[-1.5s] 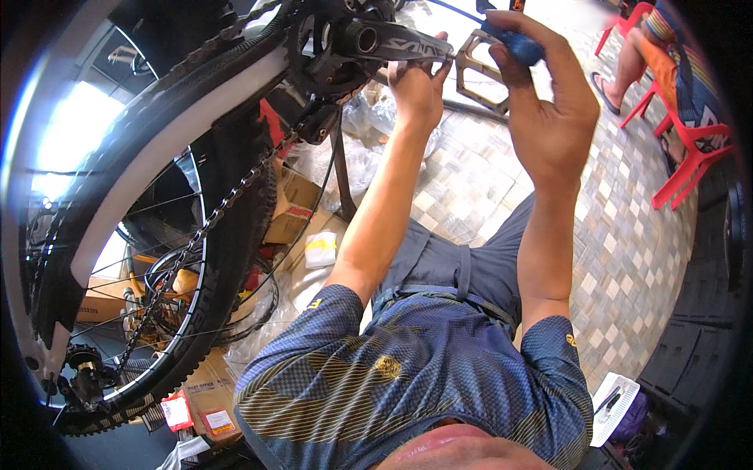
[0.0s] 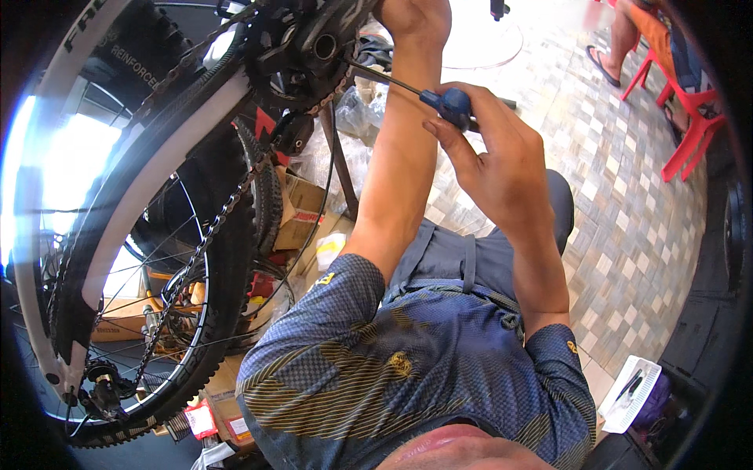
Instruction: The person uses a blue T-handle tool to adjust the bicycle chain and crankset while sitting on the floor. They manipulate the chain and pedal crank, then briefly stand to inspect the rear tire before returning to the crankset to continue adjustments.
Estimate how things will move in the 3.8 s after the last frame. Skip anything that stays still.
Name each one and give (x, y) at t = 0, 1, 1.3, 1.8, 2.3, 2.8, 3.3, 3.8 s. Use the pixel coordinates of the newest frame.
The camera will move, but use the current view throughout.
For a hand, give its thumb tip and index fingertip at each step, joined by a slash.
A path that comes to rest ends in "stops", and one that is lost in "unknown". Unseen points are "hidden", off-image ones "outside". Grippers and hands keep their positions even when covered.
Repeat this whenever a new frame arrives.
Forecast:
blue T-handle hex key: (448, 106) (427, 85) (432, 74) (435, 51) (452, 46) (449, 49) (454, 38) (468, 56)
bicycle crank arm with pedal: (347, 21) (352, 19) (337, 24) (331, 15) stops
left hand: outside (424, 99)/(433, 80) (406, 15)/(422, 3) (389, 51)/(401, 53) (289, 89)/(293, 72) (277, 93)/(284, 85) (272, 100)/(275, 91) (267, 105)/(261, 98)
right hand: (434, 125)/(450, 96) (416, 109)/(433, 80) (435, 90)/(434, 68) (441, 74)/(443, 35) (477, 43)/(447, 38) (469, 41)/(437, 32) (460, 54)/(443, 53) (456, 75)/(454, 58)

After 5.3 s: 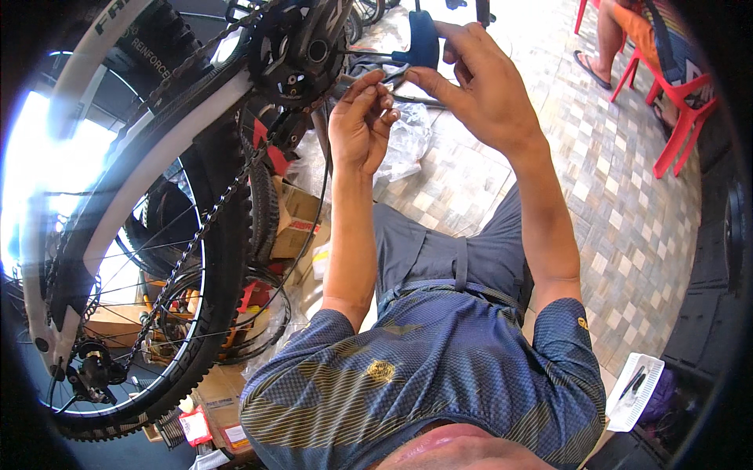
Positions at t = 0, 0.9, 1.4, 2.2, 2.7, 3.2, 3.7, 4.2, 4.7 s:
blue T-handle hex key: (419, 49) (430, 51) (425, 62) (422, 68) (456, 95) (423, 103) (433, 97) (444, 73) (461, 54)
left hand: (367, 89)/(373, 75) (364, 57)/(374, 45) (363, 58)/(375, 46) (377, 66)/(387, 52) (293, 112)/(293, 98) (287, 98)/(293, 90) (282, 100)/(301, 84) (278, 98)/(305, 76) (288, 89)/(320, 63)
right hand: (417, 77)/(429, 35) (438, 68)/(416, 42) (439, 85)/(411, 68) (415, 85)/(400, 52) (438, 106)/(452, 64) (405, 113)/(419, 73) (411, 106)/(427, 67) (416, 81)/(427, 44) (444, 49)/(447, 24)

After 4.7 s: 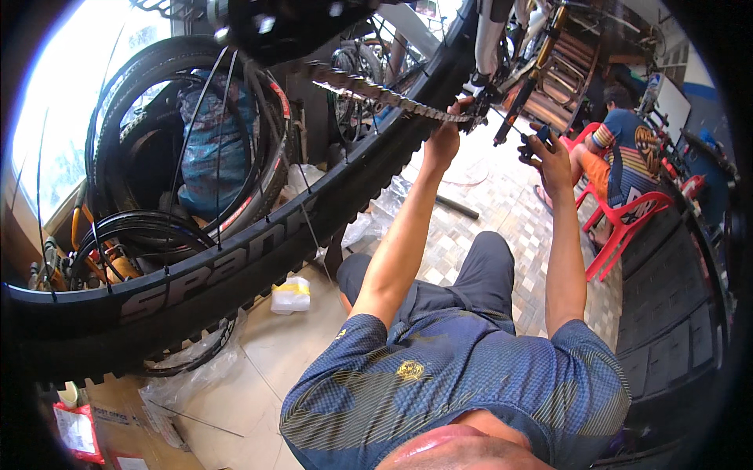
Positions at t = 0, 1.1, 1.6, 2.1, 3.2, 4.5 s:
blue T-handle hex key: (535, 143) (551, 130) (551, 136) (552, 139) (556, 124) (573, 127)
left hand: (457, 101)/(473, 103) (457, 102)/(471, 98) (442, 97)/(457, 88) (458, 106)/(474, 102) (457, 96)/(466, 88) (456, 108)/(473, 102)
right hand: (533, 136)/(531, 126) (547, 139)/(548, 123) (559, 132)/(555, 119) (543, 140)/(551, 125) (544, 134)/(554, 114) (563, 135)/(571, 122)

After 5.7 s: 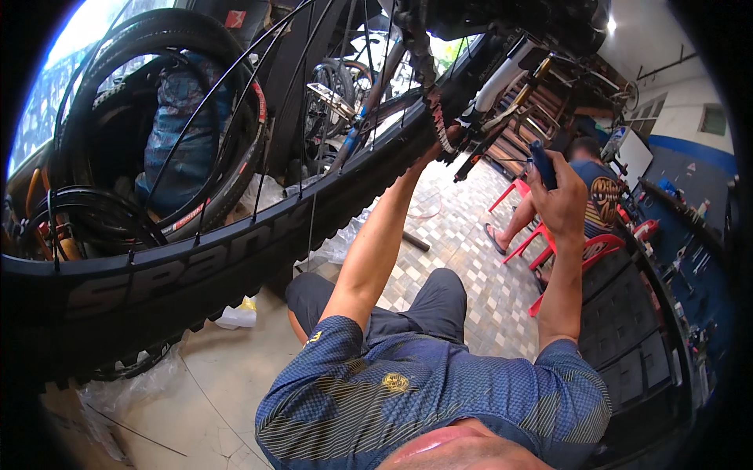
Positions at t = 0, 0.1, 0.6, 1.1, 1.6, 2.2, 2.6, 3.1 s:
blue T-handle hex key: (542, 166) (547, 181) (548, 176) (548, 177) (544, 176) (543, 187) (542, 203) (515, 209)
left hand: (456, 138)/(453, 129) (463, 144)/(460, 135) (444, 140)/(446, 134) (456, 136)/(456, 130) (461, 137)/(463, 131) (451, 136)/(455, 134) (444, 132)/(449, 135) (426, 127)/(429, 131)
right hand: (535, 174)/(544, 160) (538, 182)/(547, 169) (538, 178)/(548, 164) (539, 178)/(547, 164) (535, 178)/(543, 164) (534, 187)/(542, 180) (533, 202)/(539, 196) (508, 212)/(514, 203)

